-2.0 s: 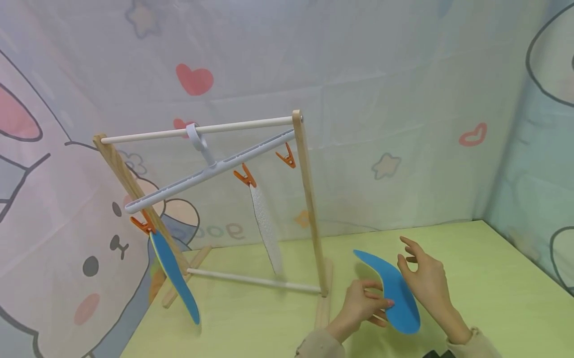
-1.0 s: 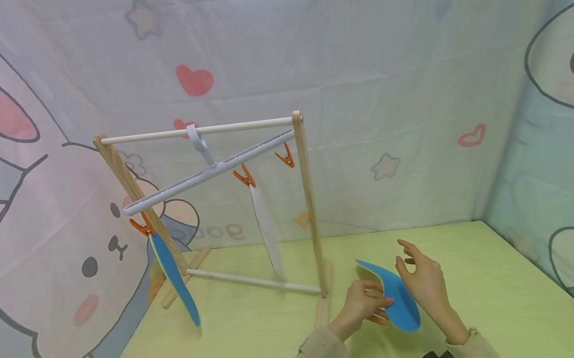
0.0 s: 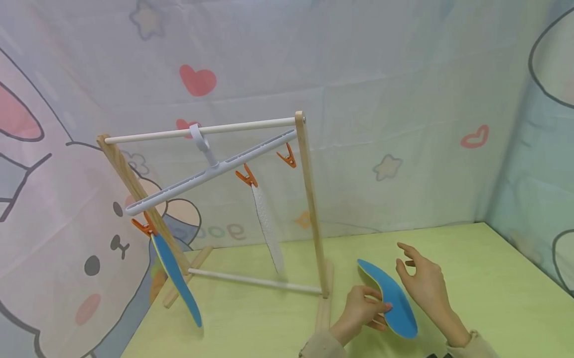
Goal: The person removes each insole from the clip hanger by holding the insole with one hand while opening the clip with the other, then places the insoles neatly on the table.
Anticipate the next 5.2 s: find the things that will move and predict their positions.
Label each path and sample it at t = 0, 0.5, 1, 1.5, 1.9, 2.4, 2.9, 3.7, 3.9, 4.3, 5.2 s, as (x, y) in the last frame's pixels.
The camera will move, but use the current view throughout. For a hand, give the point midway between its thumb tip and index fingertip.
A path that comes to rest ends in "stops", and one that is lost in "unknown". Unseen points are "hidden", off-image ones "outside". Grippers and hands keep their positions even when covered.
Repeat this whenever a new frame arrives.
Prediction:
blue insole: (393, 297) (389, 299) (387, 301) (387, 303) (387, 304) (388, 306) stops
left hand: (380, 295) (377, 300) (374, 305) (374, 308) (375, 310) (373, 310) (372, 309) (371, 308) (371, 307) (365, 301) (341, 282)

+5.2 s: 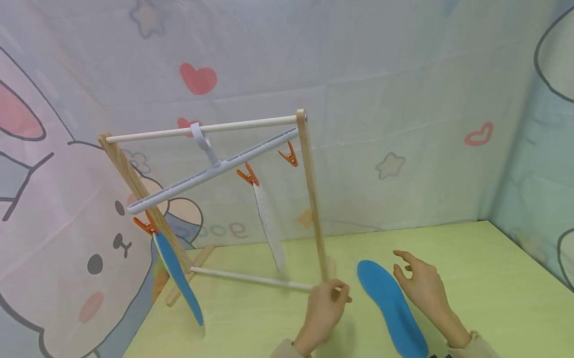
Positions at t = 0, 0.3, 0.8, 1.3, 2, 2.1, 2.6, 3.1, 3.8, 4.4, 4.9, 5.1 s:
left hand: (343, 281) (332, 275) (324, 272) (321, 270) (312, 262) (311, 262) (306, 257) (300, 251) (291, 250) (280, 247) (271, 245) (270, 246)
right hand: (386, 253) (384, 253) (381, 253) (373, 256) (369, 258) (368, 259) (361, 262) (353, 262) (340, 260) (332, 257) (322, 252) (318, 251)

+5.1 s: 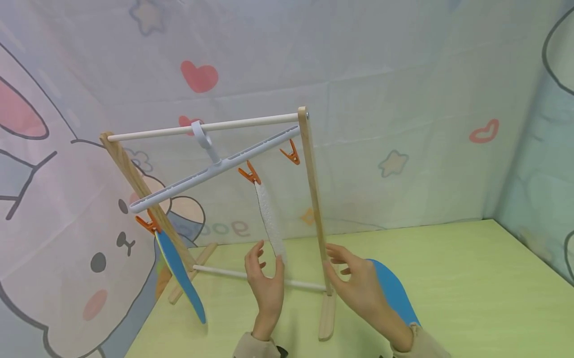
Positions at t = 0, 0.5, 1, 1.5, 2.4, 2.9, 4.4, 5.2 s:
left hand: (272, 245) (271, 245) (272, 247) (276, 247) (278, 248) (279, 248) (276, 251) (278, 255)
right hand: (320, 251) (312, 247) (304, 242) (299, 238) (292, 225) (289, 221) (282, 211) (279, 207)

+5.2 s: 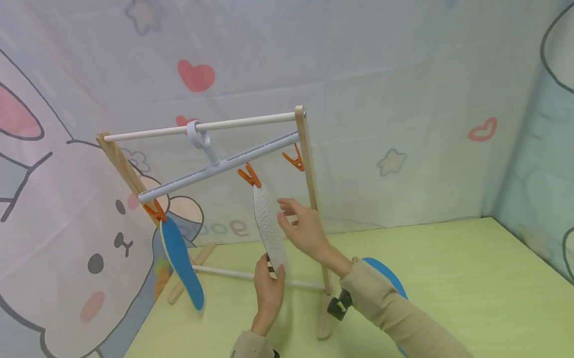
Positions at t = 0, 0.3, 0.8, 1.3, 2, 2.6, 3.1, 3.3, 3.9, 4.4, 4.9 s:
white textured insole: (270, 231) (271, 231) (272, 233) (273, 234) (276, 236) (278, 238) stops
left hand: (276, 255) (278, 256) (279, 258) (282, 259) (287, 261) (291, 265) (294, 265) stops
right hand: (277, 207) (276, 204) (273, 201) (271, 198) (268, 191) (262, 186) (258, 183) (256, 181) (251, 177) (250, 174) (249, 172)

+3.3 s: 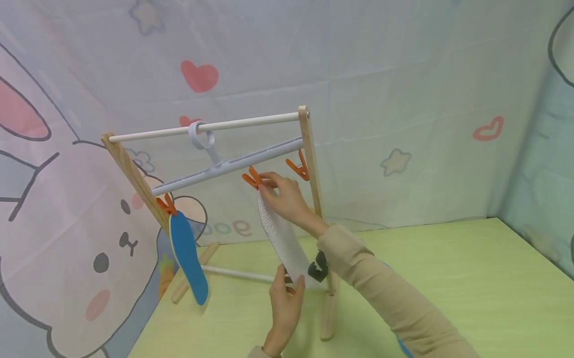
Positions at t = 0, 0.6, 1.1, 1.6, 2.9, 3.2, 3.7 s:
right hand: (259, 181) (254, 177) stops

